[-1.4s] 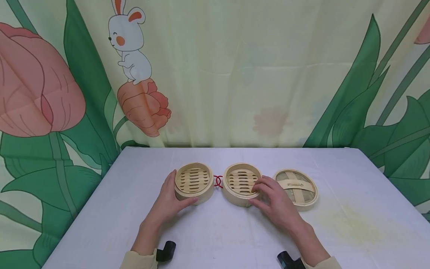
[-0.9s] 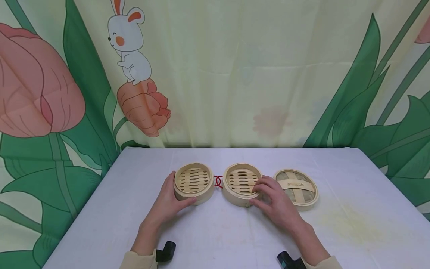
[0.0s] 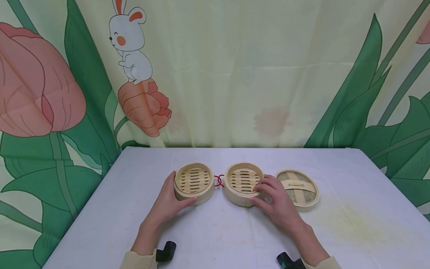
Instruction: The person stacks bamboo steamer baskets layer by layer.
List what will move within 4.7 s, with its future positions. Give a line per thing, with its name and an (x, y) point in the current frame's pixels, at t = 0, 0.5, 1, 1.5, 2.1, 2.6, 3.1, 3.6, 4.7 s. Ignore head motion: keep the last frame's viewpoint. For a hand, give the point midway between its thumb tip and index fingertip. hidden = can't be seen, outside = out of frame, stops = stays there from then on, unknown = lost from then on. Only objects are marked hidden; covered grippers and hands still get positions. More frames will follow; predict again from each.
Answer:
round bamboo steamer basket with red handles: (244, 182) (244, 180) (241, 175) (235, 168) (233, 165) (228, 164) (224, 163) (218, 163) (203, 164)
right hand: (254, 198) (254, 195) (250, 189) (245, 184) (241, 181) (237, 180) (233, 179) (228, 179) (211, 179)

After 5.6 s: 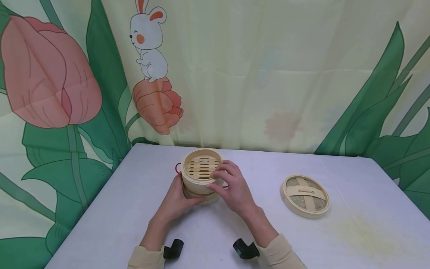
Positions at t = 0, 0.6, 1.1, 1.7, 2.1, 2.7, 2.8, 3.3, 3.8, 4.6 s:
left hand: (197, 184) (197, 184) (197, 185) (196, 186) (195, 185) (187, 179) (186, 178) (190, 172) (192, 172) (194, 174)
right hand: (211, 184) (209, 186) (208, 187) (207, 186) (206, 186) (221, 175) (226, 174) (267, 168) (293, 169) (321, 175)

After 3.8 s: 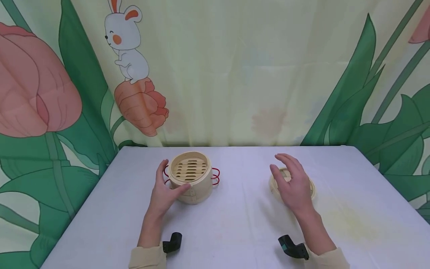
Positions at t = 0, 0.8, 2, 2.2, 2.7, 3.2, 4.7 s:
round woven bamboo steamer lid: (293, 187) (293, 187) (293, 187) (293, 187) (292, 187) (291, 186) (272, 175)
right hand: (278, 162) (306, 166) (293, 182) (294, 184) (294, 184) (293, 183) (275, 173)

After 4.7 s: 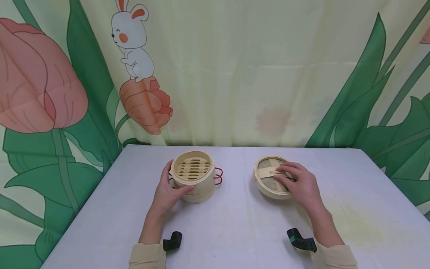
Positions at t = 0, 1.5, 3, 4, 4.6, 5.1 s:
round woven bamboo steamer lid: (275, 176) (254, 164) (229, 159) (210, 158) (201, 158) (191, 163)
right hand: (279, 174) (256, 161) (231, 157) (212, 155) (202, 154) (192, 158)

